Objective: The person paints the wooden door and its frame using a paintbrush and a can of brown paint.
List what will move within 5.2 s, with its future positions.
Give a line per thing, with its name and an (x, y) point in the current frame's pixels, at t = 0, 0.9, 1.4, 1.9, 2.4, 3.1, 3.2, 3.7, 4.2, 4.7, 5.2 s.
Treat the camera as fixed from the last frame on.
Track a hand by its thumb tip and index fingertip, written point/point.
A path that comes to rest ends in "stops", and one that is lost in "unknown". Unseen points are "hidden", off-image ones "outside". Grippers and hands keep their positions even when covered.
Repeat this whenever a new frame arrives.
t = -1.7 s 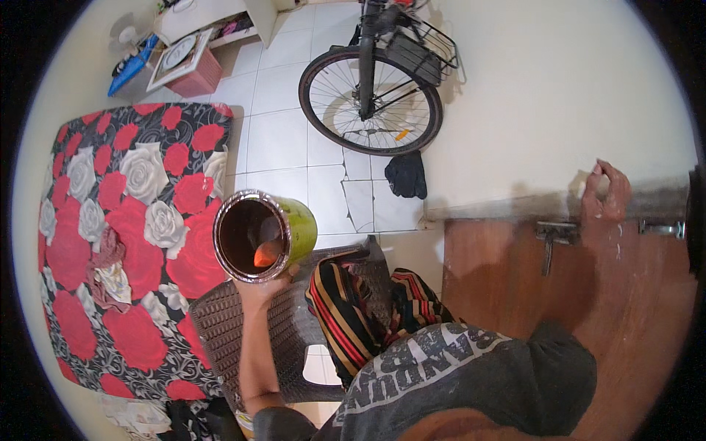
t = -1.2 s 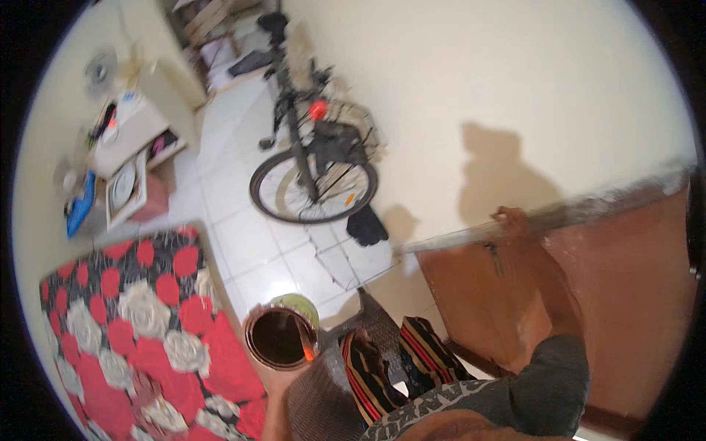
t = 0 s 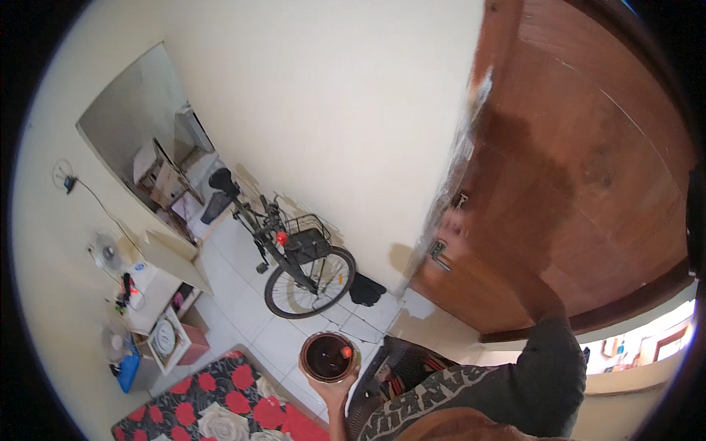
yellow-green can of brown paint: (329, 357) (486, 284) (503, 268) (491, 238) (490, 224) (500, 222) (497, 223) (498, 223) (454, 239) (440, 263) (437, 266)
paintbrush with orange-tipped handle: (344, 352) (514, 280) (525, 268) (543, 240) (550, 208) (550, 216) (553, 224) (561, 219) (554, 71) (531, 103) (530, 88)
left hand: (361, 365)/(312, 344) (504, 306)/(477, 262) (518, 289)/(503, 244) (504, 262)/(482, 216) (506, 253)/(480, 204) (511, 251)/(487, 206) (509, 252)/(489, 204) (510, 252)/(489, 206) (471, 266)/(446, 224) (459, 291)/(431, 250) (454, 290)/(433, 255)
right hand: (439, 237)/(444, 227) (516, 291)/(509, 277) (530, 277)/(522, 269) (551, 250)/(540, 245) (564, 207)/(557, 203) (562, 222)/(554, 217) (566, 231)/(559, 226) (573, 221)/(569, 214) (561, 97)/(562, 86) (537, 119)/(539, 106) (537, 103)/(540, 91)

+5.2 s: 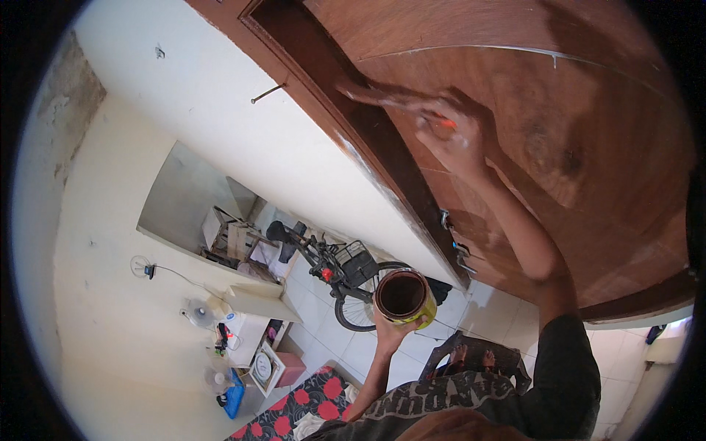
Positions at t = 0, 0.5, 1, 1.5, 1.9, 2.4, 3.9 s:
yellow-green can of brown paint: (404, 298) (401, 298) (400, 295) (396, 302) (397, 301) (394, 308) (389, 309)
paintbrush with orange-tipped handle: (395, 105) (387, 96) (410, 125) (435, 164) (397, 82) (389, 90) (422, 141)
left hand: (424, 317)/(400, 288) (424, 319)/(391, 287) (423, 318)/(389, 285) (417, 320)/(393, 293) (420, 322)/(390, 291) (416, 326)/(388, 296) (412, 327)/(386, 299)
right hand: (417, 114)/(409, 99) (407, 118)/(407, 97) (417, 141)/(407, 127) (451, 175)/(446, 162) (410, 99)/(404, 84) (397, 97)/(393, 80) (425, 146)/(421, 134)

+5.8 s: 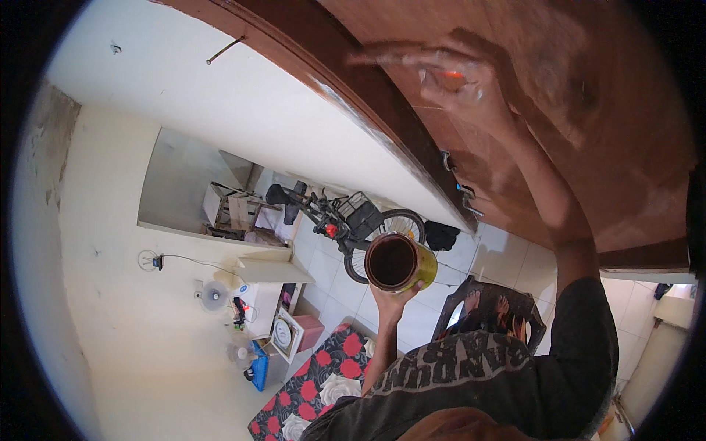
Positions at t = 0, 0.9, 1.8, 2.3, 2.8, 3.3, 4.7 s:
paintbrush with orange-tipped handle: (402, 63) (383, 31) (432, 126) (422, 107) (440, 143) (453, 158) (455, 169)
left hand: (424, 284)/(389, 253) (425, 282)/(394, 252) (423, 288)/(390, 260) (422, 287)/(392, 260) (424, 285)/(397, 260) (424, 289)/(399, 266) (424, 291)/(398, 267)
right hand: (418, 84)/(404, 64) (418, 65)/(409, 45) (455, 144)/(445, 130) (449, 137)/(440, 121) (451, 156)/(442, 141) (463, 171)/(454, 156) (465, 181)/(458, 168)

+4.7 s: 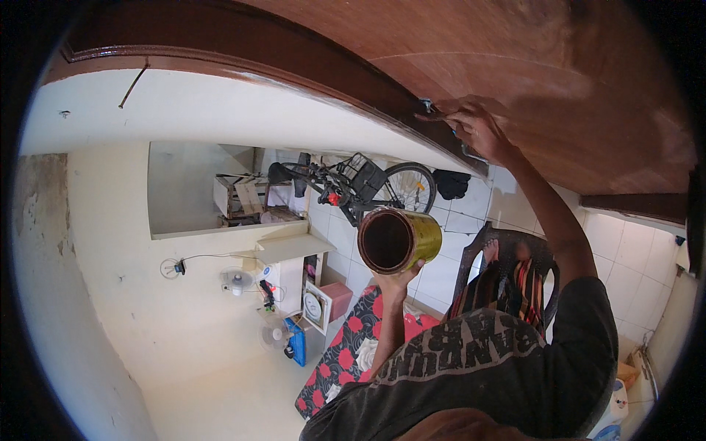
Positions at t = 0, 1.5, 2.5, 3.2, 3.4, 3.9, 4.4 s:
yellow-green can of brown paint: (398, 239) (399, 240) (400, 235) (399, 238) (401, 237) (404, 236) (413, 204)
paintbrush with orange-tipped handle: (441, 117) (443, 128) (383, 97) (391, 77) (388, 73) (417, 94) (464, 124)
left hand: (423, 260)/(393, 237) (424, 260)/(392, 235) (425, 256)/(386, 229) (423, 257)/(387, 233) (425, 258)/(388, 233) (430, 255)/(394, 227) (449, 227)/(397, 183)
right hand: (455, 129)/(444, 116) (454, 139)/(443, 125) (424, 119)/(407, 103) (412, 91)/(397, 77) (420, 95)/(413, 79) (431, 106)/(423, 92) (509, 127)/(499, 103)

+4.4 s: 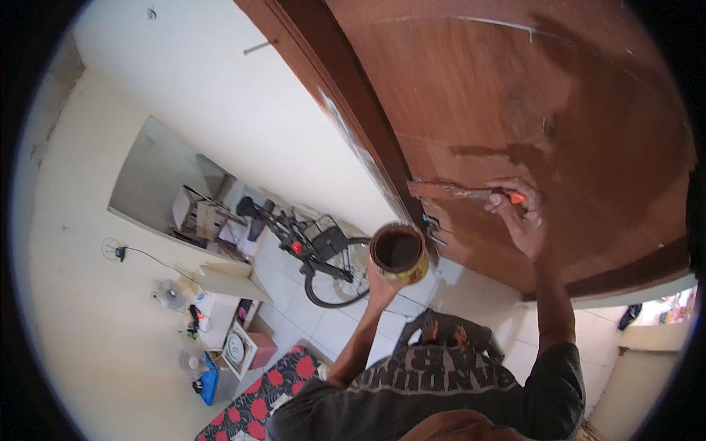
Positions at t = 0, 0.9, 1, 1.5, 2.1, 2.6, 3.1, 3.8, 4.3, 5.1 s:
yellow-green can of brown paint: (398, 252) (455, 245) (458, 240) (446, 220) (468, 213) (452, 210) (459, 229) (472, 238) (504, 257) (531, 251)
paintbrush with orange-tipped handle: (466, 193) (462, 249) (467, 246) (475, 224) (495, 234) (486, 221) (494, 234) (492, 248) (532, 275) (578, 272)
left hand: (423, 275)/(389, 235) (477, 271)/(449, 222) (475, 269)/(443, 221) (461, 252)/(432, 198) (479, 240)/(450, 191) (467, 232)/(436, 190) (468, 255)/(450, 208) (477, 264)/(466, 216) (506, 284)/(500, 231) (529, 284)/(524, 224)
right hand: (491, 199)/(488, 185) (466, 257)/(461, 246) (468, 253)/(462, 243) (493, 234)/(496, 222) (505, 252)/(500, 243) (500, 231)/(503, 221) (495, 237)/(502, 229) (500, 264)/(496, 250) (542, 288)/(541, 283) (606, 294)/(597, 283)

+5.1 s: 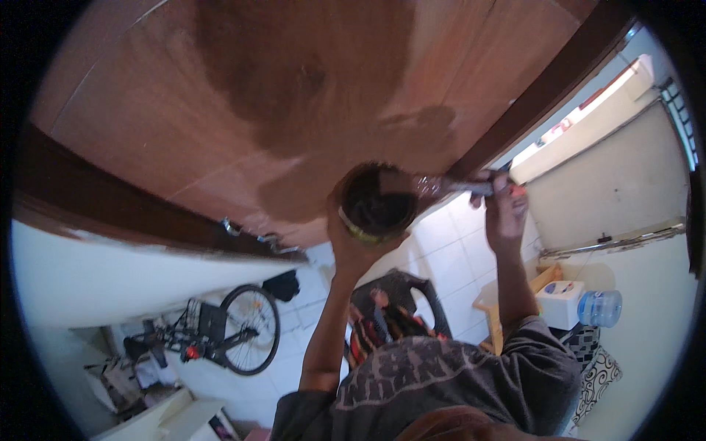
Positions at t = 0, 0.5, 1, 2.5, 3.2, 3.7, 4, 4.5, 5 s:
yellow-green can of brown paint: (377, 203) (388, 213) (321, 300) (165, 257) (242, 303) (269, 333) (271, 343) (283, 339) (287, 343)
paintbrush with orange-tipped handle: (447, 185) (446, 203) (355, 283) (80, 262) (86, 246) (74, 222) (77, 262) (68, 243) (98, 262)
left hand: (402, 233)/(348, 183) (408, 247)/(351, 198) (354, 299)/(298, 294) (187, 252)/(142, 257) (273, 303)/(215, 310) (299, 331)/(243, 339) (305, 337)/(249, 344) (314, 336)/(257, 345) (318, 339)/(260, 348)
right hand: (498, 182)/(476, 178) (483, 187)/(464, 192) (370, 263)/(364, 262) (84, 257)/(78, 259) (72, 241)/(71, 234) (57, 221)/(56, 209) (68, 254)/(71, 238) (62, 250)/(65, 227) (90, 266)/(98, 252)

